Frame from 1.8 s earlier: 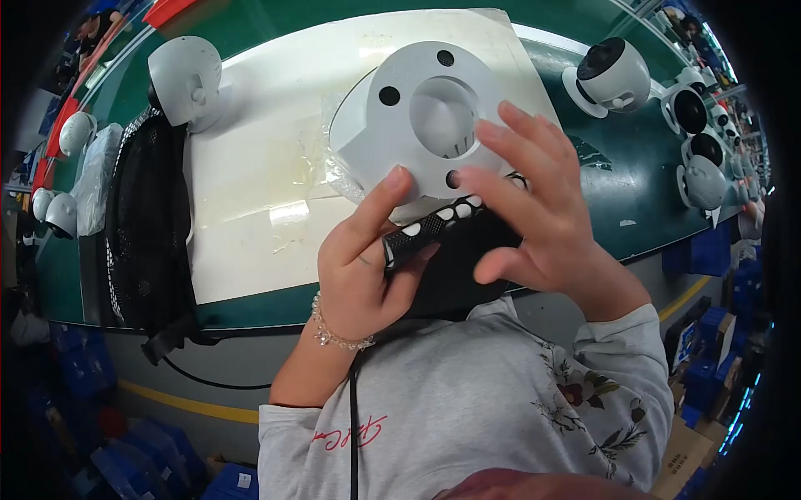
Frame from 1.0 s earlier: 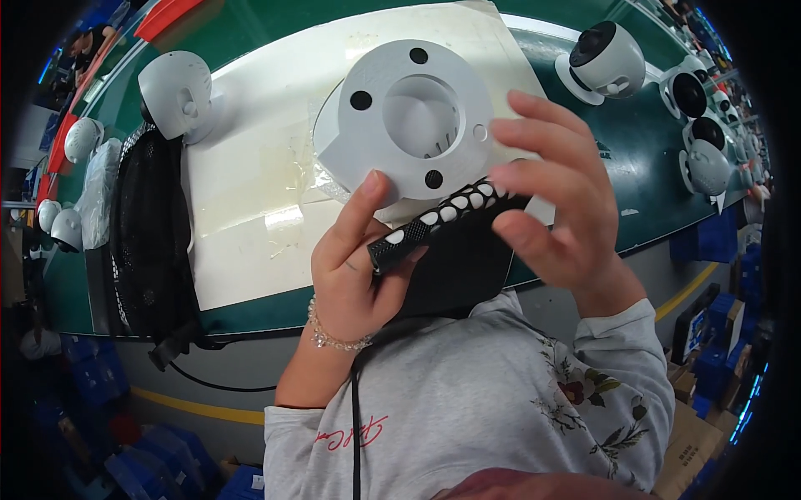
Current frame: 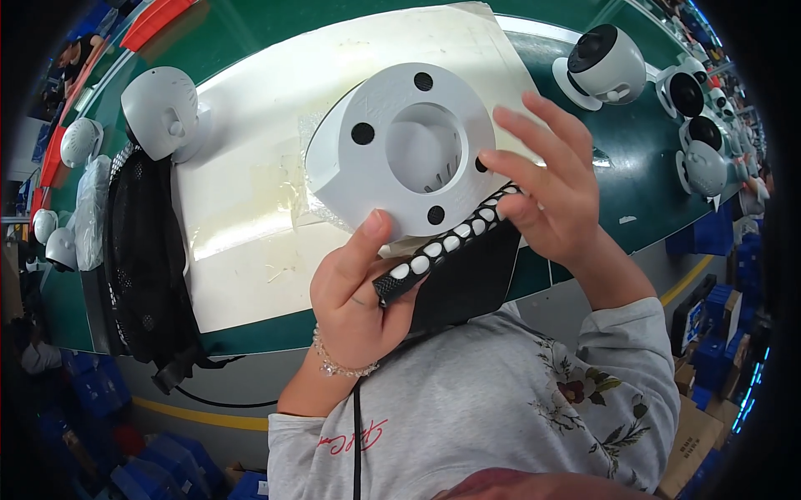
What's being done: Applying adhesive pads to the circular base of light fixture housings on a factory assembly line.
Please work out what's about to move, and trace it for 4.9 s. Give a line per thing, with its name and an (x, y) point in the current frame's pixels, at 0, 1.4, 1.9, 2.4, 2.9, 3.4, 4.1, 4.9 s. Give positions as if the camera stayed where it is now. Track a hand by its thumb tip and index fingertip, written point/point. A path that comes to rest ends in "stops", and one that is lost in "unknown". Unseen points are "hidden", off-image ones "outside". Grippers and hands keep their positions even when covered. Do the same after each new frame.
black adhesive pad sheet: (461, 262) (470, 258) (470, 269) (438, 280) (408, 281) (412, 284) (430, 286) (451, 267)
white fixture housing: (403, 152) outside stops
white fixture housing: (602, 67) (602, 67) (578, 90) (372, 160) (371, 157) (371, 157) (371, 157) (382, 160)
left hand: (410, 273)/(405, 260) (404, 300)/(416, 281) (404, 304)/(411, 288) (387, 295)/(375, 280) (375, 284)/(357, 257) (369, 283)/(355, 283) (381, 290)/(371, 293) (388, 290)/(390, 272)
right hand: (496, 196)/(490, 157) (433, 65)/(437, 31) (584, 97)/(589, 82) (373, 93)/(355, 56) (462, 273)/(481, 215) (479, 254)/(507, 244) (453, 190)/(465, 96) (415, 116)/outside

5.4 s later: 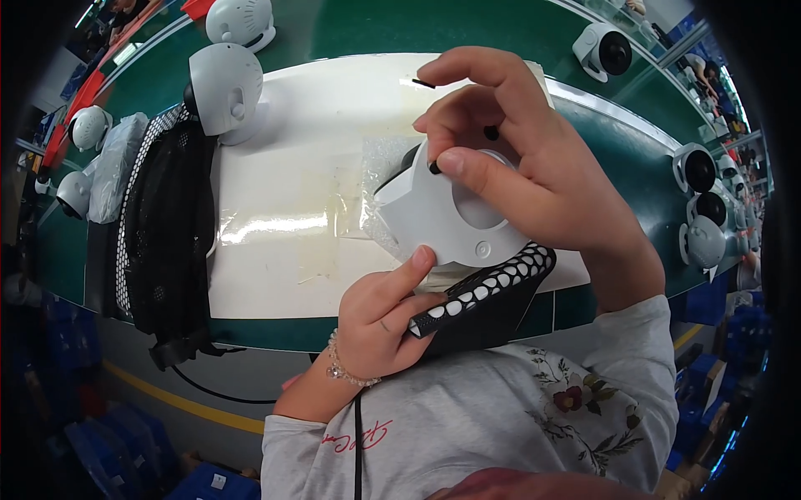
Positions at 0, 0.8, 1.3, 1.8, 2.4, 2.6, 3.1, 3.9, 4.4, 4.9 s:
black adhesive pad sheet: (488, 304) (479, 303) (472, 307) (466, 307) (477, 293) (479, 294) (478, 300) (491, 305) (495, 300) (492, 295)
white fixture housing: (448, 203) (454, 191) (462, 196) (470, 195) (472, 193) (472, 190) (471, 188) (498, 107) (539, 18) (561, 21)
white fixture housing: (240, 22) (240, 22) (240, 22) (240, 22) (240, 22) (240, 22) (240, 22) (240, 22) (240, 22) outside
round black pad: (492, 131) (486, 121) (490, 121) (484, 121) (477, 121) (480, 124) (481, 129) hidden hidden hidden
round black pad: (434, 166) (429, 151) (433, 149) (426, 148) (415, 153) (418, 156) (416, 163) hidden hidden hidden
round black pad: (423, 84) (482, 250) (479, 244) (475, 235) (467, 242) (470, 247) (469, 255) hidden hidden hidden
left hand: (430, 312)/(438, 295) (425, 309)/(435, 284) (433, 303)/(435, 283) (429, 300)/(430, 285) (428, 301)/(423, 289) (427, 302)/(421, 285) (425, 304)/(419, 287) (428, 321)/(443, 310) (440, 320)/(446, 306) (438, 320)/(449, 302)
right hand: (459, 160)/(423, 74) (493, 253)/(492, 245) (482, 309)/(496, 242) (485, 302)/(489, 297) (538, 213)/(543, 202) (536, 220)/(539, 215) (541, 226)/(544, 215) (535, 57)/(520, 59) (519, 57)/(522, 54) (419, 39)/(431, 15)

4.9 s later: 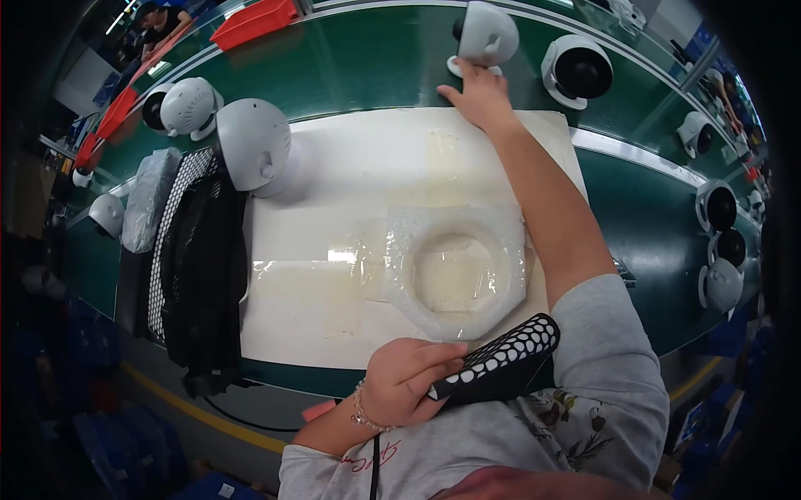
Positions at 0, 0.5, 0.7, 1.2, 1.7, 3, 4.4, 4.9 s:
black adhesive pad sheet: (501, 360) (495, 366) (496, 373) (458, 382) (468, 383) (505, 361) (499, 370) (495, 370)
white fixture housing: (484, 37) (498, 284) (480, 288) (479, 274) (479, 274) (479, 278) (460, 293) (464, 290)
round black pad: hidden hidden hidden hidden hidden (514, 226) (519, 212) (518, 205)
round black pad: hidden hidden hidden hidden hidden (495, 195) (468, 225) (467, 219)
round black pad: hidden hidden hidden hidden hidden (535, 121) hidden (492, 332)
left hand: (450, 378)/(459, 365) (450, 374)/(450, 363) (449, 378)/(449, 365) (436, 375)/(418, 351) (434, 373)/(426, 364) (448, 365)/(454, 354) (452, 365)/(459, 355) (453, 357)/(461, 348)
right hand: (446, 86)/(458, 59) (586, 145)/(565, 121) (502, 215)/(489, 184) (501, 367)/(507, 354) (502, 366)/(507, 363) (533, 225)/(541, 118) (525, 300)/(514, 269) (504, 331)/(504, 323)

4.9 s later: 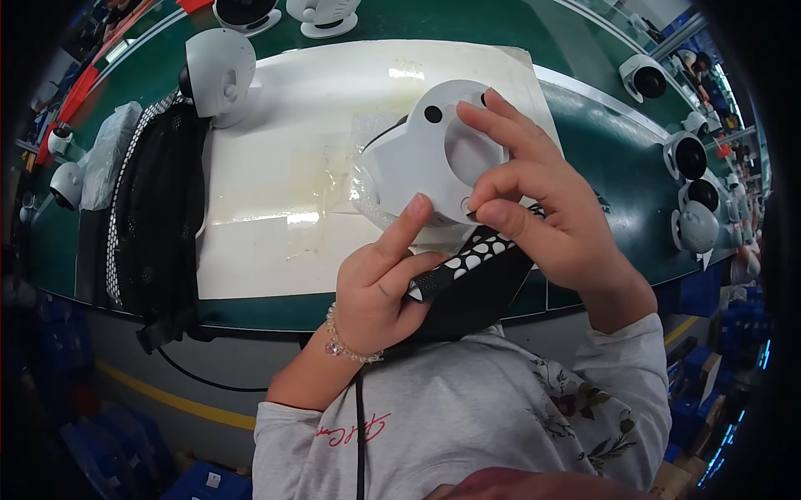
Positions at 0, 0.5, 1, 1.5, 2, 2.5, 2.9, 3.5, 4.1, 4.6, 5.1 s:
black adhesive pad sheet: (478, 278) (472, 278) (450, 311) (475, 275) (484, 269) (494, 271) (493, 271) (496, 269) (473, 280) (448, 276) (444, 269)
white fixture housing: (438, 156) (441, 162) (447, 159) (455, 159) (454, 163) (509, 32) (553, 24) (586, 32) stops
white fixture housing: (324, 12) (324, 12) (324, 12) (324, 12) (324, 12) (324, 12) (324, 12) outside (461, 149) stops
round black pad: (484, 99) (493, 104) (494, 105) (486, 110) (482, 115) hidden hidden hidden hidden hidden hidden
round black pad: (433, 114) (439, 118) (439, 120) (425, 126) (418, 135) hidden hidden hidden hidden hidden hidden
round black pad: (473, 215) (471, 210) (471, 212) (460, 220) (454, 229) hidden hidden hidden hidden hidden hidden
left hand: (429, 269)/(438, 250) (427, 272)/(436, 251) (424, 277)/(437, 252) (416, 273)/(430, 250) (423, 279)/(428, 258) (436, 303)/(446, 285) (438, 308)/(446, 283) (431, 306)/(447, 283) (425, 289)/(414, 269) (407, 288)/(372, 248) (385, 272)/(364, 260)
right hand: (486, 211)/(485, 205) (491, 266)/(488, 200) (468, 293)/(462, 278) (523, 198)/(525, 185) (523, 135)/(518, 84) (525, 24)/(531, 19) (523, 51)/(528, 50) (485, 25)/(489, 14) (523, 115)/(497, 97) (504, 264)/(521, 204) (522, 226)/(548, 210)

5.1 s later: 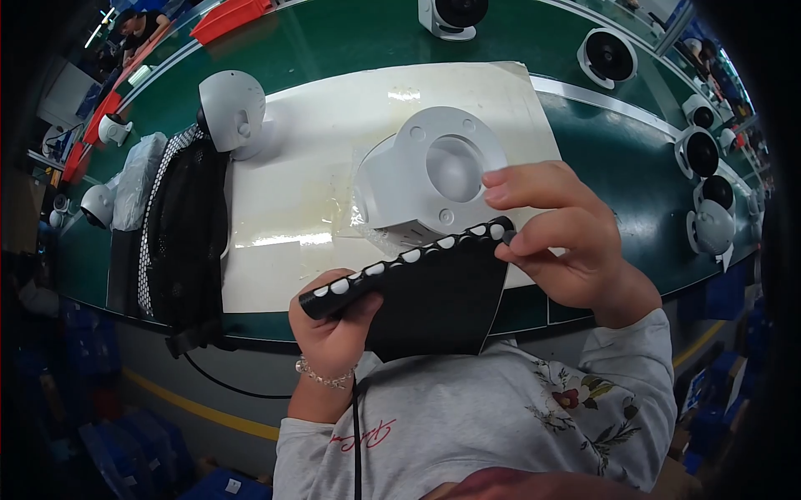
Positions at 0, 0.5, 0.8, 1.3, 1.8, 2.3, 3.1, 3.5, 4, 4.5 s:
black adhesive pad sheet: (425, 287) (434, 293) (432, 296) (467, 286) (473, 289) (469, 293) (458, 303) (469, 289) (467, 303) (458, 284)
white fixture housing: (431, 177) (431, 177) (431, 177) (435, 189) (433, 195) (429, 194) (426, 194) (433, 200) (424, 214) (435, 180)
white fixture housing: (453, 14) (453, 14) (453, 14) (453, 14) (453, 14) (453, 14) (453, 14) (453, 14) (579, 24) (613, 92)
round black pad: hidden hidden hidden (475, 145) (479, 138) hidden hidden (471, 144) (462, 165) (468, 131)
round black pad: hidden hidden hidden (473, 105) (446, 148) (426, 155) (427, 154) (416, 162) (405, 187) (417, 144)
round black pad: hidden hidden hidden (496, 64) (438, 66) (442, 101) (453, 243) (444, 253) (433, 274) (443, 223)
left hand: (378, 290)/(360, 280) (390, 288)/(380, 284) (399, 291)/(390, 283) (410, 297)/(418, 277) (416, 301)/(422, 282) (421, 301)/(425, 279) (417, 299)/(427, 276) (413, 301)/(405, 286) (407, 319)/(408, 291) (414, 286)/(409, 262)
right hand: (500, 245)/(514, 230) (495, 262)/(537, 268) (504, 233)/(498, 229) (497, 141)/(499, 59) (460, 153)/(442, 46) (464, 175)/(439, 109) (467, 251)/(460, 238) (534, 87)/(529, 64) (555, 56)/(566, 64) (587, 132)/(594, 128)

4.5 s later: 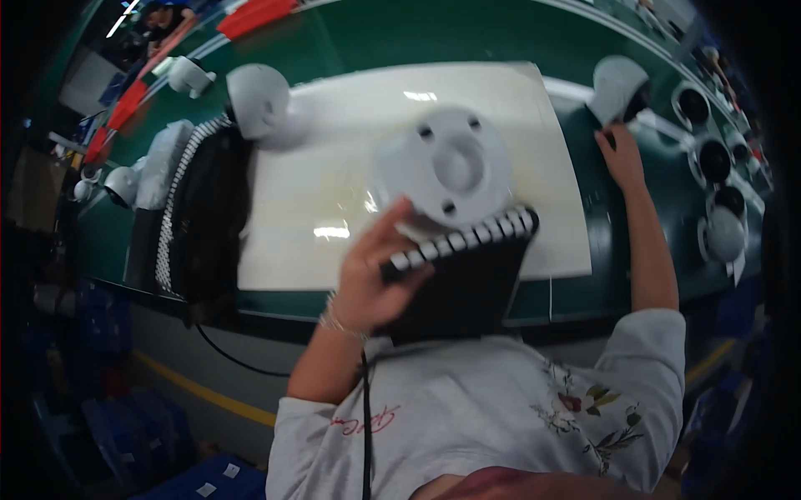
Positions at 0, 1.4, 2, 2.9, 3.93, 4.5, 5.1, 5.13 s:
black adhesive pad sheet: (463, 269) (426, 300) (410, 289) (456, 280) (472, 305) (459, 303) (461, 286) (459, 286)
white fixture housing: (444, 169) (443, 171) (443, 171) (450, 161) (475, 10) (512, 12) stops
white fixture housing: (619, 91) (624, 97) (624, 97) (624, 97) (624, 97) (622, 97) (448, 163) (443, 172)
round black pad: (449, 207) (446, 204) (446, 204) (441, 228) hidden hidden hidden hidden
left hand: (420, 269)/(417, 245) (378, 307)/(361, 291) (396, 298)/(385, 285) (417, 285)/(398, 231) (411, 330)/(423, 306) (407, 317)/(419, 294) (421, 303)/(416, 286) (421, 304)/(416, 286)
right hand: (599, 134)/(606, 130) (598, 235)/(600, 196) (456, 288)/(461, 287) (509, 234)/(506, 196) (483, 72)/(487, 59) (613, 139)/(622, 130) (490, 152)/(443, 113) (472, 150)/(426, 115)

